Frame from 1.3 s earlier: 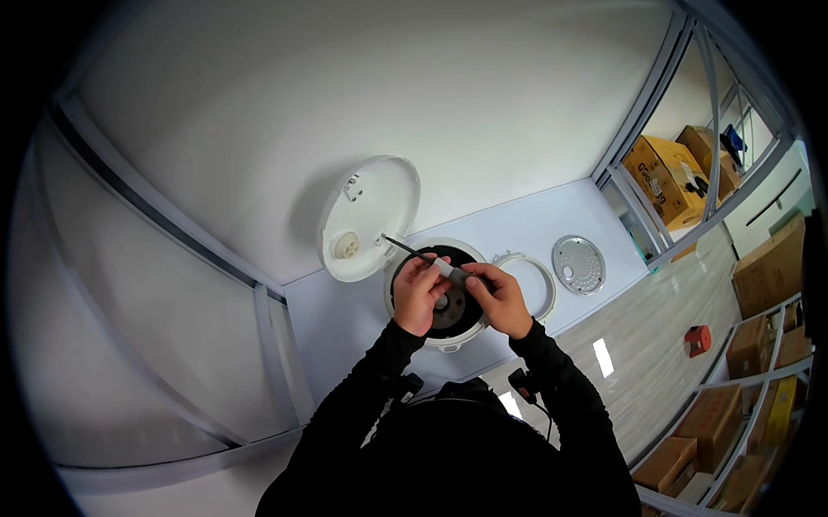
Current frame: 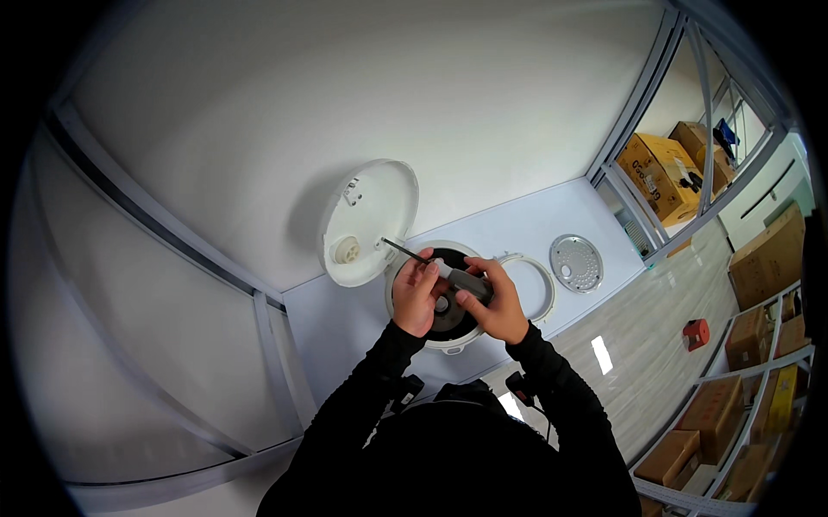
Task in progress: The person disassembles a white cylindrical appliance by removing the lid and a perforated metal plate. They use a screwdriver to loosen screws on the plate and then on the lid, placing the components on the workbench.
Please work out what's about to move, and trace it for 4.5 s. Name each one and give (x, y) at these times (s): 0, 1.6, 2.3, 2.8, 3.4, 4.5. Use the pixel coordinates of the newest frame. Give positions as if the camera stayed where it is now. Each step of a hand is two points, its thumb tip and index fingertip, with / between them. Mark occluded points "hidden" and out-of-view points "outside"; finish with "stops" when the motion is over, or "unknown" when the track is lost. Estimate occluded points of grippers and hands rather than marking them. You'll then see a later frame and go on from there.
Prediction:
screwdriver with gray and white handle: (442, 269) (486, 276) (437, 274) (430, 278) stops
left hand: (430, 266)/(430, 251) (408, 267)/(410, 261) (417, 265)/(424, 271) (418, 263)/(424, 271) (419, 264)/(425, 270) (425, 265)/(427, 282)
right hand: (461, 294)/(463, 269) (510, 297)/(514, 280) (462, 294)/(464, 277) (450, 302)/(454, 284) stops

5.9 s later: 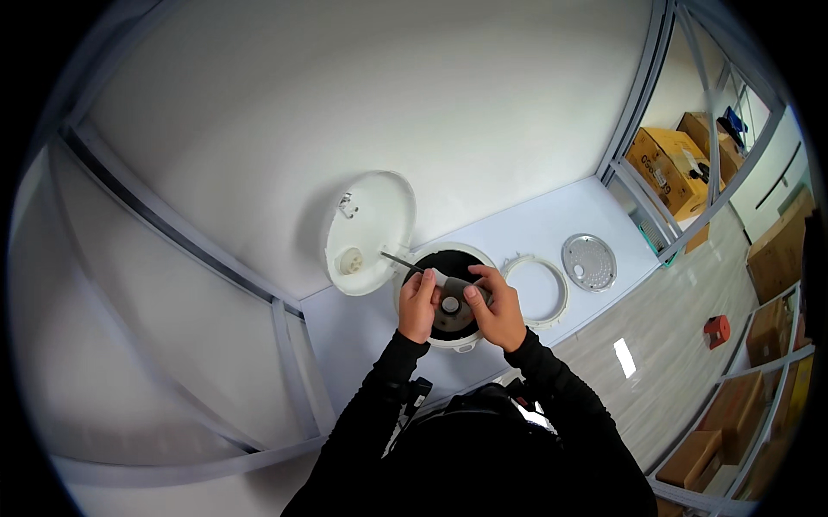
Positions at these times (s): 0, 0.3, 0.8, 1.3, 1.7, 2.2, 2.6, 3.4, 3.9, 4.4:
screwdriver with gray and white handle: (439, 278) (438, 271) (438, 278) (442, 275) (443, 276) (443, 272) (455, 280) (511, 286) (535, 286) (531, 286)
left hand: (425, 266)/(434, 286) (422, 266)/(433, 285) (428, 266)/(440, 281) (433, 265)/(441, 284) (432, 265)/(443, 278) (424, 262)/(437, 266) (393, 265)/(411, 263) (428, 286)/(429, 271) (465, 300)/(465, 280) (468, 321)/(462, 294)
right hand: (462, 299)/(468, 274) (463, 292)/(469, 268) (462, 298)/(467, 270) (464, 293)/(473, 265) (462, 295)/(470, 266) (467, 296)/(470, 278) (480, 299)/(482, 284) (539, 308)/(542, 293) (563, 301)/(565, 284) (560, 297)/(561, 280)

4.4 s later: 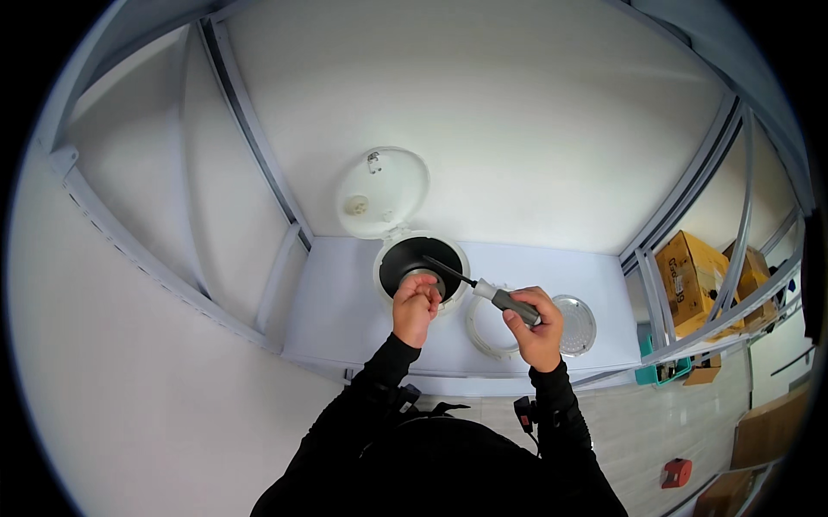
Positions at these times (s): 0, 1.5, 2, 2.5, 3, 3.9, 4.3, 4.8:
screwdriver with gray and white handle: (484, 290) (420, 207) (423, 208) (424, 206) (421, 196) stops
left hand: (426, 304)/(433, 279) (409, 201)/(428, 204) (412, 202)/(431, 205) (412, 200)/(431, 202) (410, 188)/(414, 209) (412, 191)/(422, 208) (412, 190)/(429, 199) (411, 192)/(427, 200)
right hand: (506, 313)/(512, 297) (430, 237)/(439, 212) (432, 236)/(442, 211) (434, 233)/(440, 208) (440, 226)/(434, 196) (433, 223)/(433, 194) (433, 222)/(441, 197) (431, 224)/(440, 198)

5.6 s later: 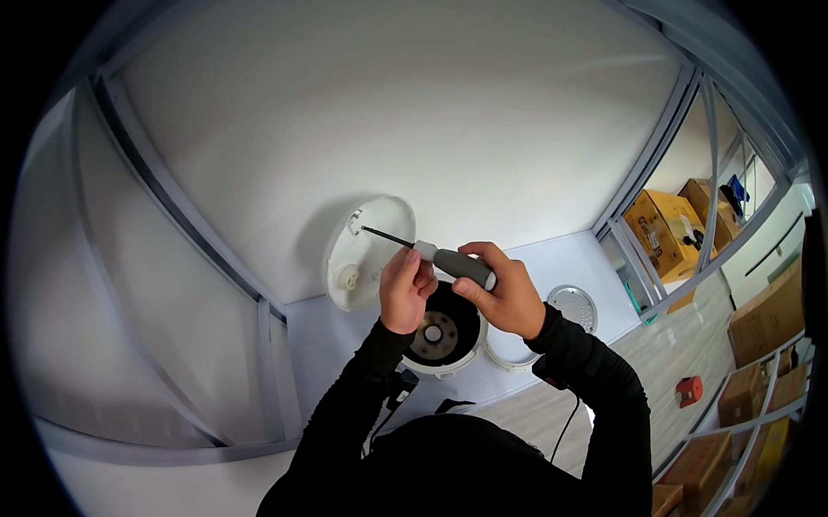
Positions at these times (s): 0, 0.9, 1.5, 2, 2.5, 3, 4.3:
screwdriver with gray and white handle: (426, 251) (427, 254) (428, 258) (430, 259) (451, 273) (512, 309) (428, 269)
left hand: (410, 249)/(426, 255) (413, 248)/(422, 263) (411, 248)/(434, 249) (406, 252)/(428, 243) (376, 254)/(394, 249) (415, 280)/(427, 287) (415, 272)/(424, 275)
right hand: (453, 286)/(462, 252) (455, 286)/(459, 253) (452, 287)/(457, 254) (458, 287)/(460, 262) (482, 300)/(481, 278) (539, 330)/(539, 310) (457, 301)/(459, 277)

